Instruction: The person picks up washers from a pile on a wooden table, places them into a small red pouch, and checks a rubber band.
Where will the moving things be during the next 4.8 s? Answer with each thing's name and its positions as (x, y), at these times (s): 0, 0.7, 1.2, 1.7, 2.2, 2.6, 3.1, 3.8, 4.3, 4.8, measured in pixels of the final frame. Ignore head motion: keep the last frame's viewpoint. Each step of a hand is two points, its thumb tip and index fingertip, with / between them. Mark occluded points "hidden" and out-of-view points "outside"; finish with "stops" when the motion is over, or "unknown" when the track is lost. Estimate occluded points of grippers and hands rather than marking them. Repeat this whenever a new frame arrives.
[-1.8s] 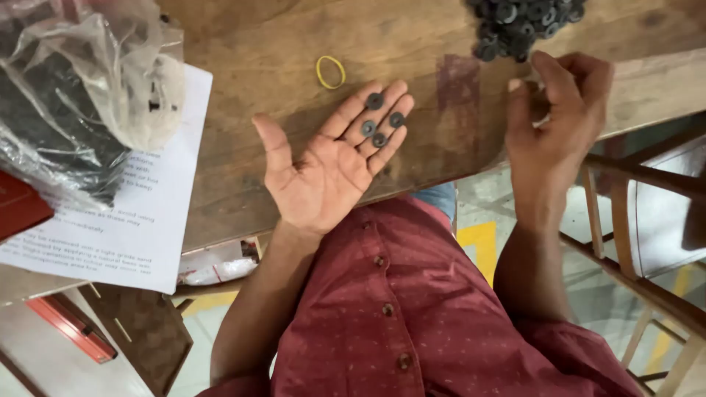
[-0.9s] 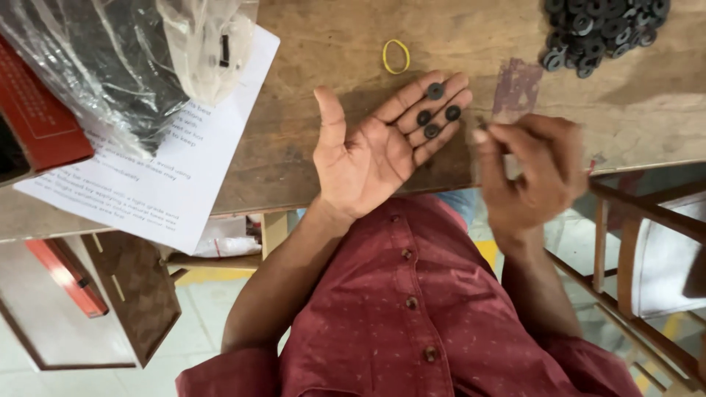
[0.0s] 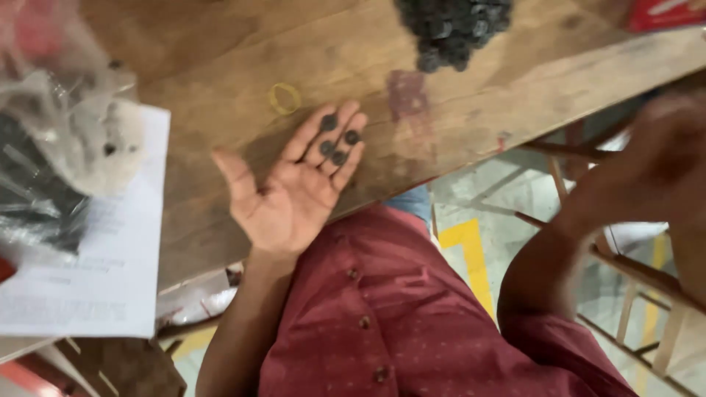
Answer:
black washer: hidden (458, 65) (462, 66) (363, 149) stops
black washer: hidden hidden hidden (442, 74) (442, 74) (442, 74) (442, 64) (328, 130) (325, 130) (340, 123)
right hand: (590, 130)/(580, 136) (537, 62)/(530, 42) (468, 65)/(467, 56) (362, 162)/(361, 148) (397, 131)/(393, 125) (469, 86)/(463, 71) (456, 67)/(451, 58) (351, 125)/(344, 112) (470, 80)/(467, 70) (452, 78)/(451, 61)

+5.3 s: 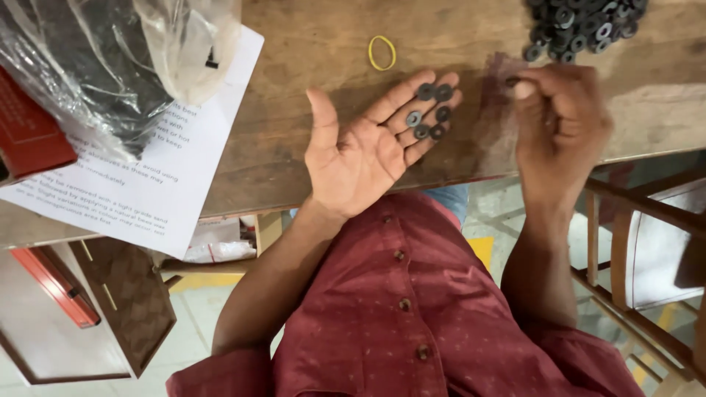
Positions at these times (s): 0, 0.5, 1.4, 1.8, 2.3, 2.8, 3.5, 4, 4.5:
black washer: (443, 93) (435, 98) (432, 95) (434, 95) (442, 93) (434, 93) stops
black washer: (513, 83) (452, 103) (447, 105) (446, 104) (452, 103) (448, 101) stops
black washer: (533, 53) (533, 53) (533, 53) (533, 53) (533, 53) (511, 90) (409, 152) stops
right hand: (525, 83)/(524, 79) (466, 102)/(468, 100) (495, 96)/(466, 110) (589, 91)/(566, 101) (539, 73)/(545, 62) (516, 100)/(515, 94) (445, 179)/(450, 170) (439, 172)/(440, 148) (433, 179)/(423, 158)

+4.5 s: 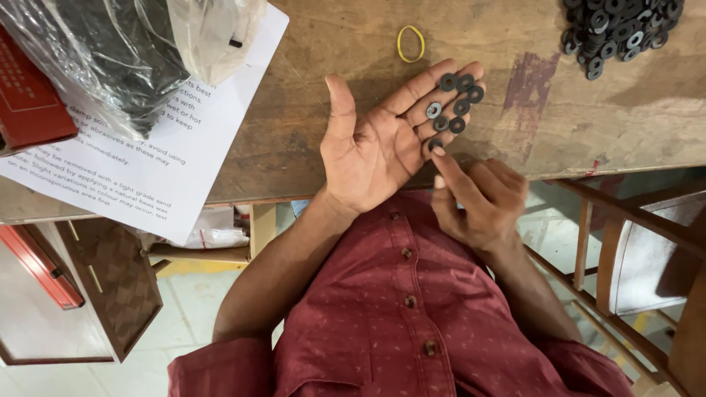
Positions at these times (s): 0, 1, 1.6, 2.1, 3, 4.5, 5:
handful of black washers: (453, 108) (457, 105) (454, 111) (452, 113) (477, 110) (542, 150) (660, 206)
left hand: (323, 78)/(450, 72) (322, 80)/(449, 74) (325, 79)/(451, 76) (325, 79)/(452, 76) (452, 100)/(497, 119) outside (528, 129)/(571, 147)
right hand: (450, 176)/(444, 153) (442, 154)/(439, 118) (478, 146)/(479, 102) (473, 131)/(472, 89) (526, 82)/(498, 73) (587, 123)/(551, 108) outside/(695, 162)

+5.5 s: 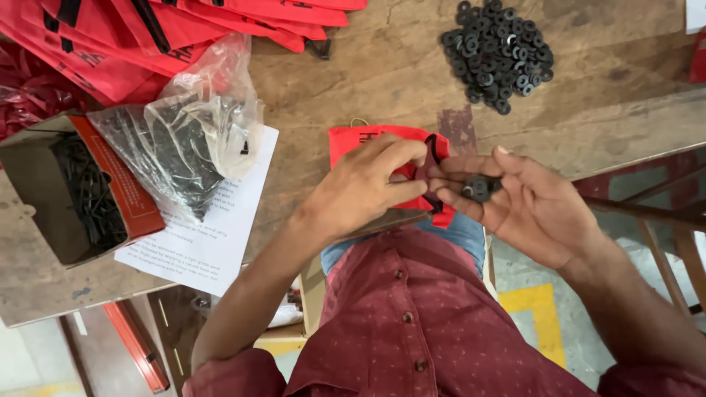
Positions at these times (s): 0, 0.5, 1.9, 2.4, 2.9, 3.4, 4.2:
handful of black washers: (480, 187) (443, 182) hidden hidden hidden hidden hidden
small red zip pouch: (386, 160) (404, 161) (391, 192) (506, 137) (547, 75) outside outside
left hand: (421, 193)/(421, 166) (422, 201)/(423, 191) (361, 228)/(375, 207) (408, 193)/(443, 178) (371, 220)/(388, 205) (362, 210)/(367, 197) (364, 207)/(369, 194)
right hand: (503, 143)/(447, 161) (470, 126)/(411, 155) (451, 214)/(445, 194) (525, 146)/(531, 130) unknown

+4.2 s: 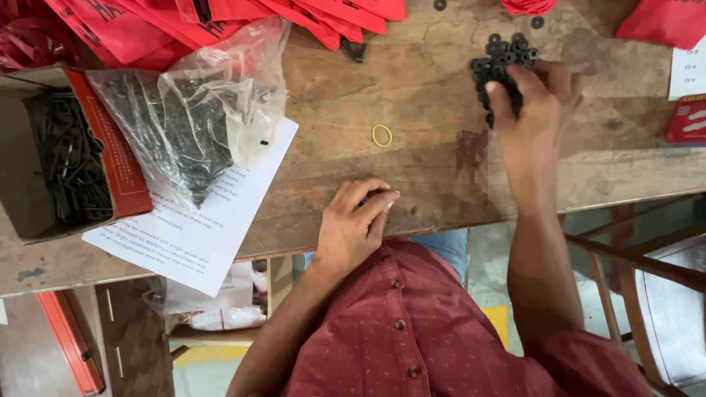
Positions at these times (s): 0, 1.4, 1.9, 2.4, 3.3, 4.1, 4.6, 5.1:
right hand: (500, 93)/(511, 77) (638, 129)/(642, 121) unknown

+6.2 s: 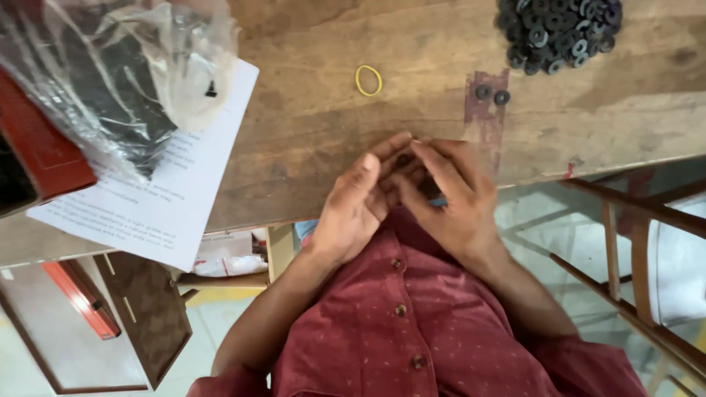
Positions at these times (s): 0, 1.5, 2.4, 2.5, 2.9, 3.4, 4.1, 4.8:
black washer: (404, 161) (389, 158) (391, 159) (390, 159) (388, 159) (392, 159) (387, 152) (379, 149)
black washer: (502, 98) (401, 165) (400, 166) (400, 165) (398, 165) (402, 165) (398, 158) (391, 155)
black washer: (482, 92) (482, 92) (413, 146) (410, 147) (409, 146) (410, 146) (406, 138) (399, 133)
black washer: hidden hidden hidden hidden hidden hidden (396, 181) (382, 171)
left hand: (367, 161)/(403, 136) (296, 144)/(395, 132) (295, 145)/(394, 133) (294, 145)/(395, 132) (294, 146)/(394, 137) (294, 145)/(398, 133) (289, 144)/(391, 130) (278, 145)/(383, 127)
right hand: (408, 169)/(420, 142) (486, 120)/(487, 112) (418, 143)/(414, 134) (438, 133)/(433, 123) (494, 122)/(494, 113) (511, 71)/(519, 41) (402, 184)/(404, 170) (561, 80)/(565, 71)

